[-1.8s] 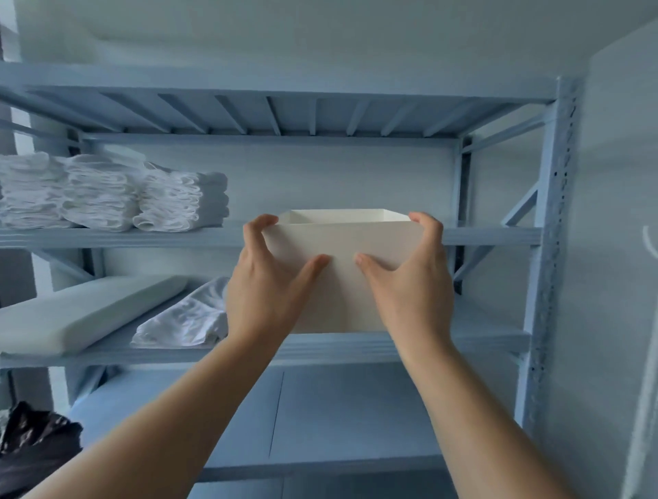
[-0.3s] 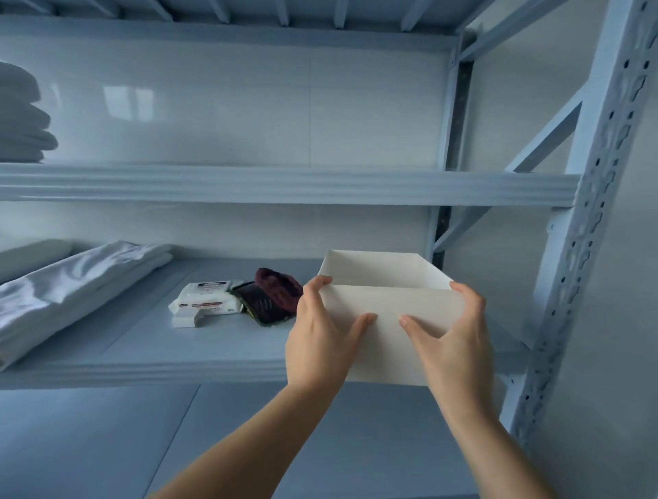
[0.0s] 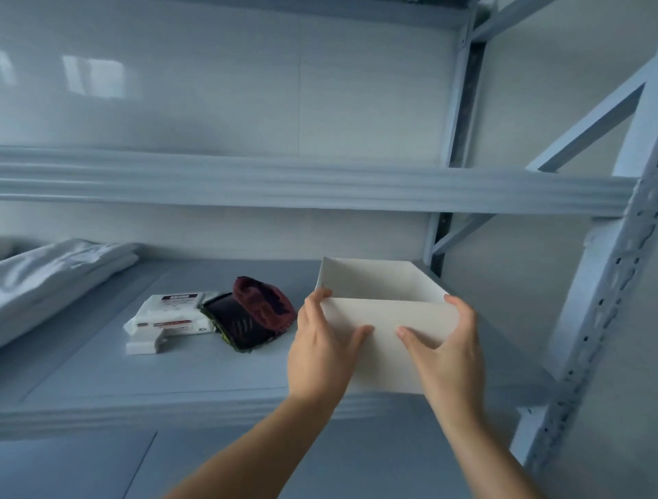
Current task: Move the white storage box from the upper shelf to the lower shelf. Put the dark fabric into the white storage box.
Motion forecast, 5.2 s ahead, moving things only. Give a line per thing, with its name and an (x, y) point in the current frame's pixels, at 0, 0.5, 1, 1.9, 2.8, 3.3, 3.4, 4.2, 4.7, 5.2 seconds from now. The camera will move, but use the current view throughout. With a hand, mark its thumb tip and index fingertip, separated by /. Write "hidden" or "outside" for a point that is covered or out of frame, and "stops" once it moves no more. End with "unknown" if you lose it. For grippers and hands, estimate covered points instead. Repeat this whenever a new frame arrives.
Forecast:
white open storage box: (380, 322) (366, 304) stops
black and maroon fabric: (249, 314) (249, 314) (249, 314) (249, 314) (239, 312) (240, 305) (240, 302) (239, 275) (275, 254) (342, 249)
left hand: (370, 324)/(329, 293) (360, 317)/(324, 289) (361, 313)/(324, 288) (333, 322)/(311, 282) (219, 296)/(203, 290) (201, 303)/(203, 282) (198, 299)/(202, 275) (195, 261)/(200, 240) (233, 242)/(237, 220) (301, 227)/(304, 227)
right hand: (401, 329)/(447, 299) (382, 321)/(416, 297) (383, 317)/(416, 294) (388, 312)/(408, 288) (249, 309)/(257, 292) (260, 299)/(268, 285) (262, 296)/(275, 278) (266, 275)/(274, 243) (302, 256)/(311, 222) (367, 250)/(374, 220)

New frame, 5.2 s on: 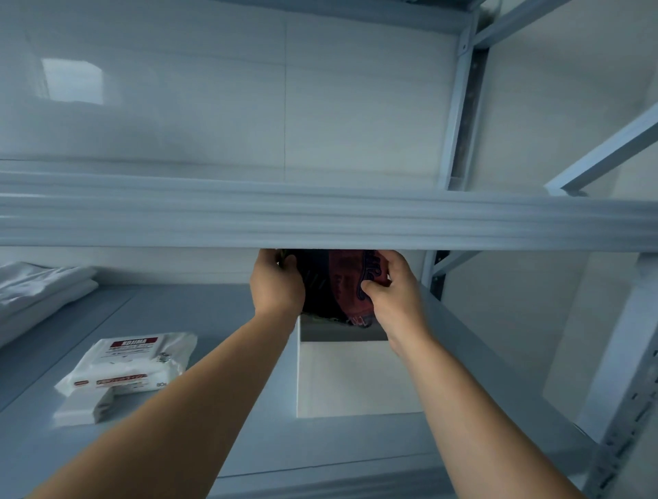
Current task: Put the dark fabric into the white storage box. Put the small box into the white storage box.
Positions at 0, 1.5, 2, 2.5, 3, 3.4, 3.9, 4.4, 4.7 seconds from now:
black and maroon fabric: (334, 285) (346, 325) stops
small white box: (83, 406) (83, 406) (83, 406) (83, 406) (88, 409) (91, 418) (111, 375) (158, 343) (205, 312)
left hand: (284, 258)/(287, 259) (284, 297)/(288, 300) (175, 316)/(174, 304) (88, 389)/(96, 371) (82, 409)/(90, 393) (87, 427)/(95, 396) (116, 387)/(119, 356) (164, 349)/(168, 322) (208, 321)/(211, 299)
right hand: (366, 286)/(374, 249) (333, 300)/(332, 287) (218, 301)/(225, 286) (130, 348)/(144, 330) (135, 361)/(146, 344) (148, 364)/(159, 347) (157, 358)/(149, 360) (200, 330)/(194, 328) (245, 303)/(232, 298)

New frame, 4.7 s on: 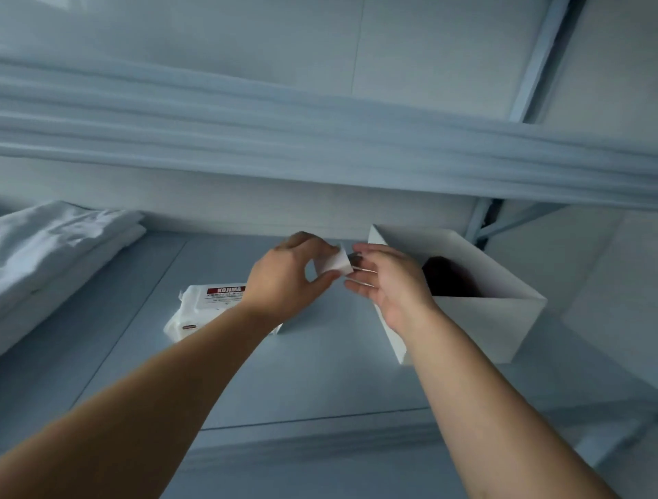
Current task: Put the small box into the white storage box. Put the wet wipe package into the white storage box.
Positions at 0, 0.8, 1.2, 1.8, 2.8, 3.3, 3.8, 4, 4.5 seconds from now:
small white box: (332, 262) (448, 240) (441, 254) (406, 277) (406, 277) (406, 277) hidden hidden hidden
white wet wipe package with red label: (216, 311) (216, 311) (216, 311) (216, 311) (216, 311) (216, 311) (228, 311) (229, 311) (234, 297)
left hand: (336, 272)/(334, 251) (452, 247)/(443, 231) (444, 264)/(439, 240) (418, 268)/(408, 261) (327, 264)/(320, 256) (243, 294)/(229, 261) (231, 332)/(231, 279) (232, 336)/(234, 285) (238, 312)/(232, 271)
right hand: (365, 256)/(353, 250) (463, 241)/(453, 228) (461, 254)/(442, 239) (446, 262)/(429, 251) (384, 241)/(376, 236) (294, 266)/(289, 257) (277, 288)/(276, 274) (277, 286)/(278, 274) (294, 281)/(289, 282)

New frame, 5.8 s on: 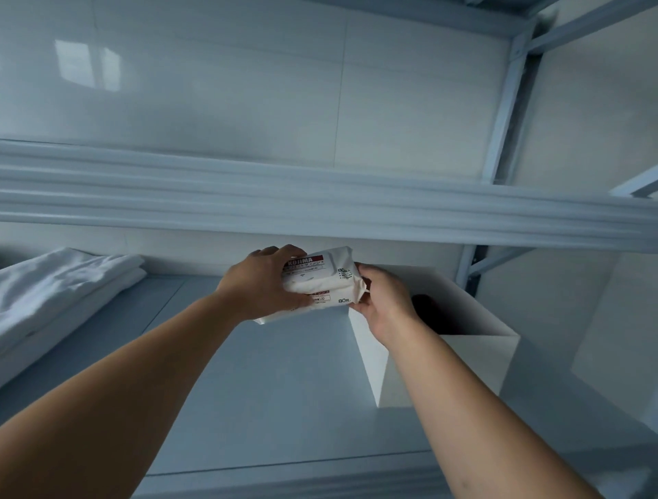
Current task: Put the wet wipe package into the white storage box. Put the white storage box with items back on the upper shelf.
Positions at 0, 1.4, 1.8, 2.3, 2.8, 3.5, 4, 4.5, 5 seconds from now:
white open storage box: (437, 337) (437, 337) (437, 337) (437, 337) (433, 340) (431, 336) (431, 344) (429, 450) outside
white wet wipe package with red label: (314, 282) (404, 317) (385, 327) stops
left hand: (313, 298)/(305, 254) (454, 326)/(426, 295) (422, 304)/(411, 304) (417, 303)/(409, 307) (438, 318)/(403, 297) (430, 355)/(408, 332) (427, 367)/(398, 349) outside/(374, 472) unknown
right hand: (353, 272)/(344, 270) (454, 287)/(456, 291) (454, 295)/(449, 295) (459, 294)/(452, 293) (457, 324)/(466, 322) (455, 357)/(495, 321) (457, 372)/(496, 345) outside/(542, 459) unknown

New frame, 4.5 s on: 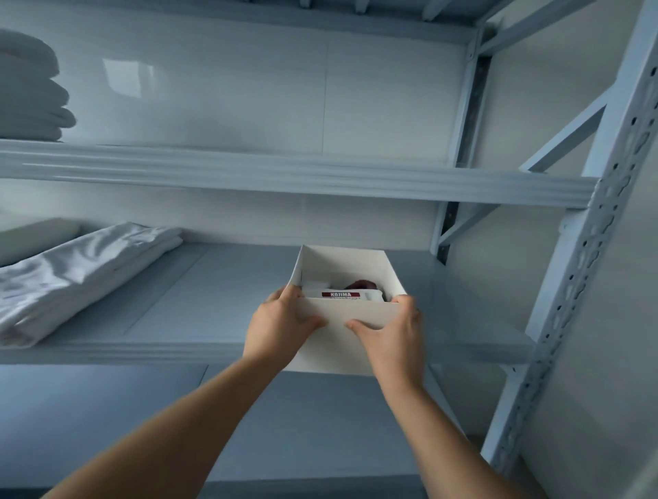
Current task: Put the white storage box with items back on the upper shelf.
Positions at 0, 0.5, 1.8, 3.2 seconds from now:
white open storage box: (342, 310) (306, 373) outside (177, 108)
left hand: (324, 319)/(303, 304) (272, 397)/(232, 383) outside (152, 83)/(119, 35)
right hand: (347, 324)/(391, 304) (311, 403)/(384, 360) outside (179, 93)/(227, 61)

